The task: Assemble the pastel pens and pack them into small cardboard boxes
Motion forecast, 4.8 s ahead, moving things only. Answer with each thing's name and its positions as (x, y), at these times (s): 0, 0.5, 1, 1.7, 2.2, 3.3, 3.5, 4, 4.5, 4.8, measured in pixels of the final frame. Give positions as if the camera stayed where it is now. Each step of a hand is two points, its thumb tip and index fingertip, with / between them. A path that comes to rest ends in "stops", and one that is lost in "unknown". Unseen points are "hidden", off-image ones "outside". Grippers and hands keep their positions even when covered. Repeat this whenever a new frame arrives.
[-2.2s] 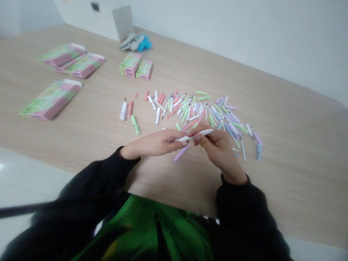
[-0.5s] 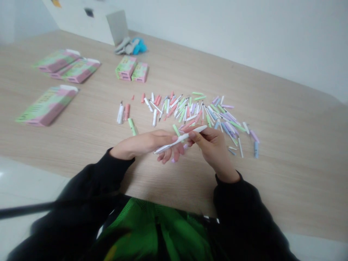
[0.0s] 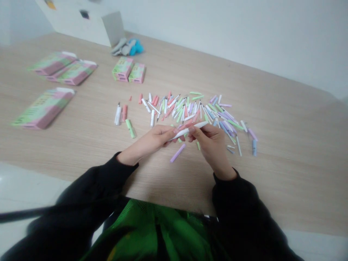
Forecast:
white pen: (185, 132) (186, 132) (188, 130) (192, 130) (190, 131) (189, 132) (189, 129) (188, 132) (187, 132) (186, 130)
left hand: (182, 130)/(181, 143) (185, 136)/(183, 148) (186, 132)/(180, 145) stops
right hand: (187, 125)/(185, 130) (189, 125)/(187, 130) (191, 121)/(192, 133) (194, 121)/(193, 130) (192, 122)/(192, 133) (192, 120)/(190, 133) (193, 119)/(191, 133) (191, 123)/(188, 134) (190, 124)/(185, 133) (190, 123)/(185, 131)

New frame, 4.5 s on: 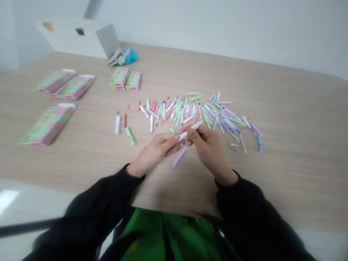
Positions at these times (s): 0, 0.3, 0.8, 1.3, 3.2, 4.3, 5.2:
white pen: (184, 136) (183, 134) (187, 135) (184, 137) (63, 121) (64, 111) (59, 114)
pink and green cardboard box: (49, 124) (49, 124) (49, 124) (49, 124) hidden (76, 85) (76, 85)
left hand: (184, 135)/(181, 149) (186, 137)/(184, 142) (186, 141)/(187, 149) (182, 134)/(186, 149) unknown
right hand: (186, 128)/(183, 136) (187, 127)/(183, 134) (193, 126)/(187, 132) (192, 125)/(190, 137) (191, 140)/(192, 140) (190, 143)/(191, 143) (193, 144)/(189, 145)

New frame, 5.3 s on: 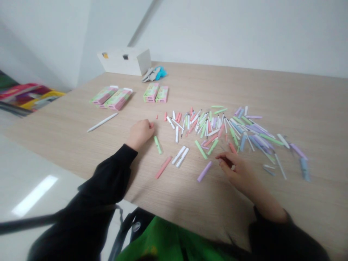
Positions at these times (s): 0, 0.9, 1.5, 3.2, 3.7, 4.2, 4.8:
pink pen barrel: (150, 126) (142, 144) (177, 152) (174, 142) (151, 139) (147, 143) (153, 147)
small white pen plunger: (269, 167) (269, 167) (269, 167) (189, 141) (166, 138) (156, 148) (162, 150)
left hand: (153, 125)/(150, 129) (144, 145)/(143, 148) (181, 155)/(176, 160) (187, 141)/(186, 147) (163, 138)/(164, 142) (155, 145)/(149, 152) (161, 149)/(152, 157)
right hand: (220, 160)/(215, 161) (216, 164)/(212, 164) (271, 167)/(264, 162) (260, 148)/(256, 148) (232, 143)/(226, 143) (233, 137)/(229, 139) (251, 151)/(245, 144)

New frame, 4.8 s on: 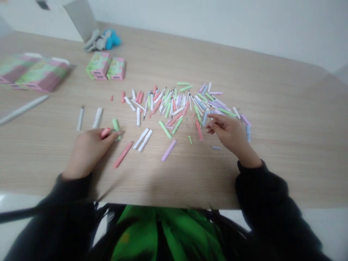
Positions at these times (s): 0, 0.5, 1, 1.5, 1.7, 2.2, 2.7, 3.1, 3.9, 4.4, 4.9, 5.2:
pink pen barrel: (105, 133) (148, 132) (153, 129) (155, 131) (157, 134) (157, 134) (159, 132) (160, 133) (159, 134) (159, 134) (157, 134) (151, 131)
left hand: (119, 135)/(107, 145) (167, 136)/(158, 144) (171, 125)/(171, 136) (173, 131)/(171, 137) (177, 136)/(175, 140) (177, 135)/(178, 139) (173, 133)/(172, 140) (174, 135)/(175, 139) (179, 136)/(173, 146) (180, 136)/(173, 147) (180, 137)/(177, 144) (175, 132)/(173, 138)
right hand: (209, 124)/(205, 118) (189, 128)/(194, 130) (202, 113)/(195, 113) (192, 112)/(187, 114) (187, 119)/(184, 122) (185, 128)/(180, 134) (189, 122)/(191, 129) (200, 121)/(191, 120) (182, 131)/(183, 134) (183, 131)/(185, 135) (171, 136)/(173, 131) (169, 140)/(174, 135)

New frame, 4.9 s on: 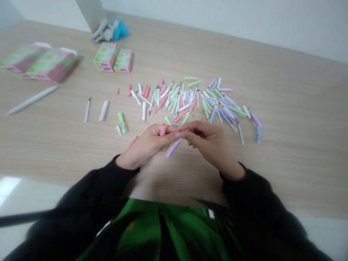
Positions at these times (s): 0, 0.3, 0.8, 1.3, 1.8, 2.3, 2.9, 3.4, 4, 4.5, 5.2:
pink pen barrel: (163, 130) (157, 127) (162, 125) (161, 129) (164, 131) (173, 148) (170, 150) (168, 147) (169, 148) (165, 138) (168, 131)
small pink pen plunger: (181, 133) (181, 132) (184, 127) (180, 131) (181, 135) (188, 123) (181, 128) (179, 126) hidden hidden hidden
left hand: (188, 134)/(183, 142) (182, 129)/(179, 135) (178, 125)/(183, 123) (184, 135)/(176, 143) (185, 138)/(176, 145) (187, 135)/(188, 152) (185, 131)/(184, 152) (184, 129)/(185, 149) (185, 133)/(183, 150) (176, 124)/(181, 136) (171, 136)/(172, 134)
right hand: (179, 133)/(180, 128) (175, 137)/(181, 132) (179, 132)/(181, 135) (177, 138)/(180, 126) (179, 140)/(176, 138) (191, 122)/(193, 119) (182, 127)/(182, 123) (182, 129)/(177, 125) (183, 134)/(179, 135) (188, 129)/(185, 127) (179, 138)/(173, 133)

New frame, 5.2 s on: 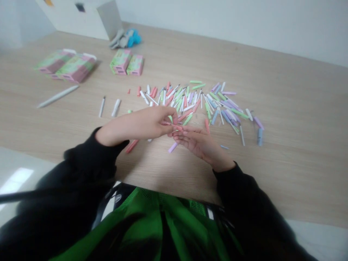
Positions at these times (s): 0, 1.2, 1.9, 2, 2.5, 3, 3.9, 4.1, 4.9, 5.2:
pink pen barrel: (171, 125) (143, 113) (107, 123) (109, 122) (107, 126) stops
pink pen barrel: (207, 127) (207, 127) (207, 123) (205, 121) (188, 119) (177, 122) (185, 123) (180, 125) (175, 127) (177, 128)
left hand: (174, 131)/(174, 129) (141, 112)/(140, 123) (112, 124)/(108, 125) (112, 121)/(106, 119) (191, 120)/(190, 129) (174, 113)/(176, 117) (179, 118)/(179, 123) (176, 115)/(175, 118) (192, 130)/(185, 138) (195, 133)/(188, 139)
right hand: (181, 133)/(176, 129) (218, 116)/(218, 119) (206, 124)/(210, 136) (204, 124)/(208, 134) (185, 128)/(191, 135) (187, 135)/(188, 128) (202, 129)/(194, 129) (203, 125)/(194, 125) (190, 132)/(188, 116) (192, 125)/(193, 130)

